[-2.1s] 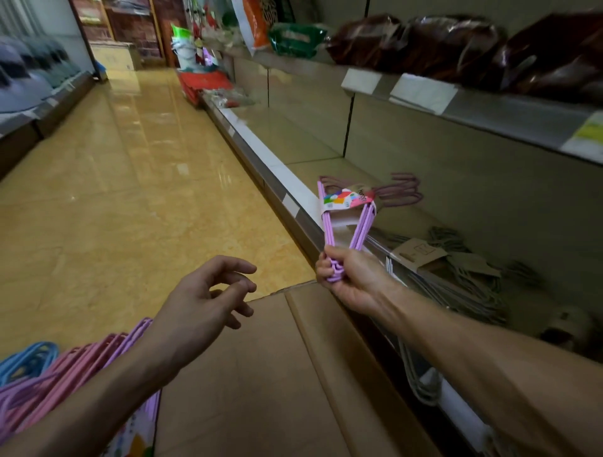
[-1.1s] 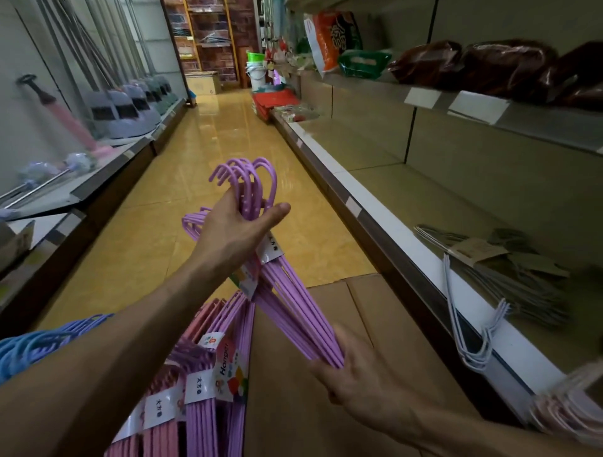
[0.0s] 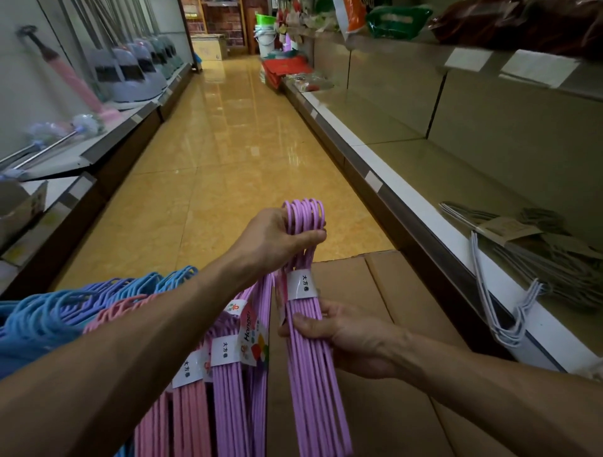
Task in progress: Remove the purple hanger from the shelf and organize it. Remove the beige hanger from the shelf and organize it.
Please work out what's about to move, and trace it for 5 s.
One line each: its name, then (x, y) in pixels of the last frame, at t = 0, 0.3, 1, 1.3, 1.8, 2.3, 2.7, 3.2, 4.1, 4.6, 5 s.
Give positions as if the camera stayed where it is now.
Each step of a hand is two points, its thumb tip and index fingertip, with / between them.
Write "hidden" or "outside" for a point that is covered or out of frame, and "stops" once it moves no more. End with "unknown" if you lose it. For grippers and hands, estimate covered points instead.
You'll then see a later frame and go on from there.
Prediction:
purple hanger bundle: (304, 316) (287, 330) (256, 351) (259, 351) (262, 369) stops
beige hanger bundle: outside outside outside outside outside outside outside outside outside (421, 275) (342, 277)
left hand: (322, 233)/(322, 231) (298, 259)/(254, 275) (253, 307)/(247, 259) (259, 306)/(256, 257) (358, 237)/(353, 224) (428, 231)/(437, 229) (553, 268)/(564, 266) outside outside/(588, 284) (406, 263)/(393, 242) (319, 266)/(318, 250)
right hand: (291, 320)/(281, 313) (277, 341)/(274, 332) (249, 366)/(247, 360) (257, 361)/(261, 363) (379, 319)/(376, 318) (476, 301)/(464, 299) outside outside outside (457, 254)/(450, 234) (375, 240)/(389, 207)

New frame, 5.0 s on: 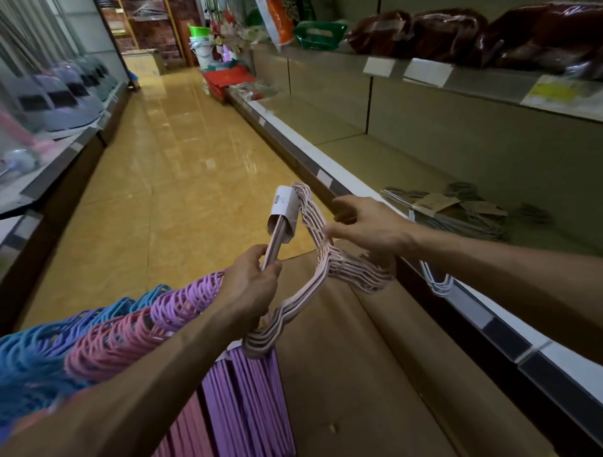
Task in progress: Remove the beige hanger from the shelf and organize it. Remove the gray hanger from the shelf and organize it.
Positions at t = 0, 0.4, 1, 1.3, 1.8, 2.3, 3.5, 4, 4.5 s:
beige hanger bundle: (301, 264) (301, 270) (305, 291) (314, 312) (303, 341) (305, 339) (290, 337) stops
left hand: (279, 257)/(277, 245) (277, 275)/(284, 275) (285, 265)/(272, 262) (262, 245)/(264, 239) (230, 239)/(243, 240) (274, 280)/(269, 266) (269, 257)/(270, 249) (364, 233)/(371, 232) (407, 224)/(415, 220)
right hand: (322, 228)/(332, 199) (349, 208)/(349, 218) (344, 210)/(341, 210) (316, 231)/(315, 229) (254, 274)/(275, 267) (311, 300)/(302, 296) (312, 280)/(308, 278) (445, 213)/(433, 215) (457, 217)/(474, 222)

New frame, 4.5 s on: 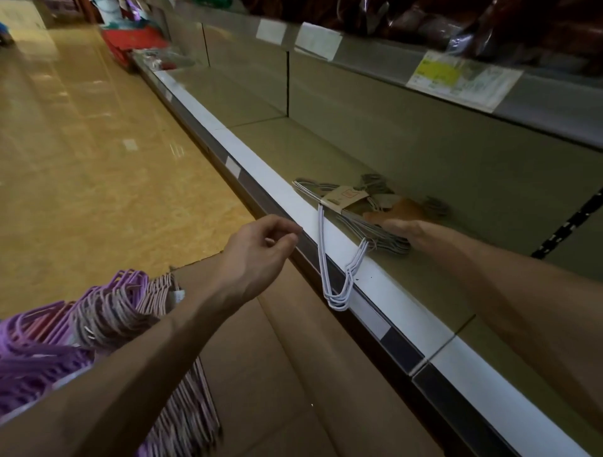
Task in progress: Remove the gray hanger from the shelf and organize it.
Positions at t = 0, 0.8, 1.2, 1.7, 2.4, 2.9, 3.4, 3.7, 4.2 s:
gray hanger bundle with label: (347, 203) (273, 185) (189, 208) (155, 255) (211, 262) (204, 317) (165, 363) (167, 363) (198, 305)
left hand: (294, 231)/(304, 225) (218, 204)/(213, 216) (63, 181)/(96, 184) (3, 188)/(55, 202) (101, 226)/(94, 218) (126, 282)/(128, 259) (144, 298)/(154, 282) (142, 300)/(155, 285) (188, 271)/(200, 269)
right hand: (361, 214)/(379, 219) (326, 198)/(328, 202) (262, 228)/(261, 221) (179, 220)/(175, 253) (228, 238)/(226, 251) (203, 301)/(219, 300) (176, 343)/(184, 325) (182, 350)/(189, 324) (260, 282)/(255, 280)

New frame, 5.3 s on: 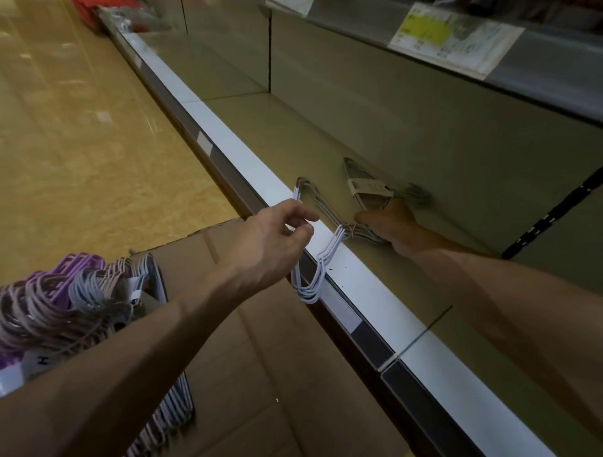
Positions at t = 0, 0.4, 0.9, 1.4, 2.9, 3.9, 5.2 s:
gray hanger bundle with label: (371, 190) (364, 177) (254, 174) (109, 203) (174, 292) (147, 340) (155, 357)
left hand: (308, 218)/(320, 211) (295, 214)/(306, 209) (172, 189)/(175, 197) (31, 178)/(43, 181) (37, 229)/(63, 228) (105, 277)/(121, 265) (308, 260)/(297, 250)
right hand: (352, 216)/(373, 205) (363, 210)/(382, 189) (276, 227)/(285, 184) (160, 288)/(191, 205) (175, 295)/(182, 295) (162, 326)/(166, 310) (373, 214)/(385, 241)

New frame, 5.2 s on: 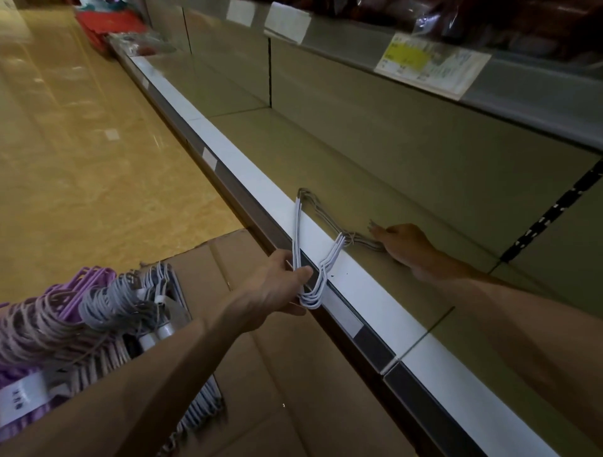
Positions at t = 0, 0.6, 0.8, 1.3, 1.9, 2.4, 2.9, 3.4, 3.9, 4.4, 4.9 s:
gray hanger bundle with label: (146, 335) (146, 335) (146, 335) (146, 335) (146, 335) (146, 335) (146, 335) (146, 335) (146, 335) (146, 335) (142, 350)
gray hanger bundle with label: (167, 320) (167, 320) (167, 320) (167, 320) (167, 320) (167, 320) (167, 320) (167, 320) (167, 320) (167, 320) (111, 357)
gray hanger bundle without label: (317, 245) (286, 218) (258, 224) (208, 292) (153, 345) (142, 420) (142, 420) (142, 420) (142, 420) (142, 420) (133, 345)
left hand: (310, 268)/(300, 258) (267, 265)/(261, 228) (240, 264)/(237, 239) (144, 250)/(159, 245) (49, 248)/(74, 242) outside/(8, 253) outside outside outside (99, 294)/(114, 263) (121, 280)/(135, 260)
right hand: (372, 222)/(385, 247) (351, 200)/(356, 202) (328, 197)/(334, 197) (241, 224)/(244, 215) (143, 256)/(155, 254) (134, 266)/(143, 249) outside outside (93, 343)/(116, 332) (163, 353)/(201, 299) (137, 360)/(179, 306)

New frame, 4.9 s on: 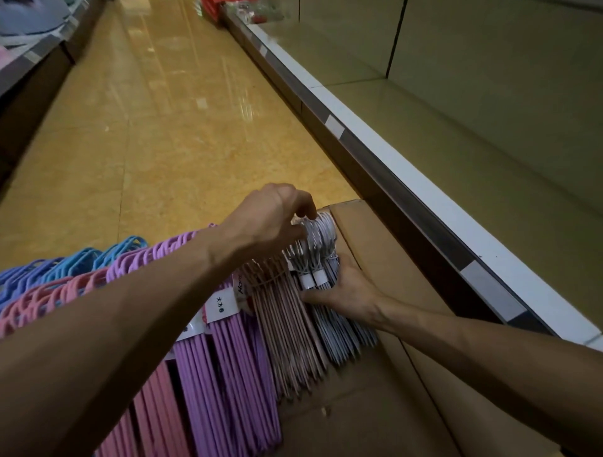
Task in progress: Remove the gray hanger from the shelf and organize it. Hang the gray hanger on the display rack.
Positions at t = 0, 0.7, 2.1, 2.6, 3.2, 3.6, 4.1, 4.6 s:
gray hanger bundle with label: (311, 287) (329, 279) (291, 176) (219, 91) hidden hidden hidden hidden
gray hanger bundle with label: (324, 284) (339, 274) (295, 172) (220, 72) hidden hidden hidden hidden
gray hanger bundle without label: (336, 278) (349, 269) (303, 166) outside hidden hidden hidden hidden
left hand: (307, 223)/(315, 208) (334, 215)/(342, 208) (251, 154)/(249, 154) (146, 75)/(153, 71) unknown
right hand: (300, 296)/(323, 258) (308, 288)/(354, 248) (306, 206)/(310, 158) (249, 88)/(241, 73) unknown

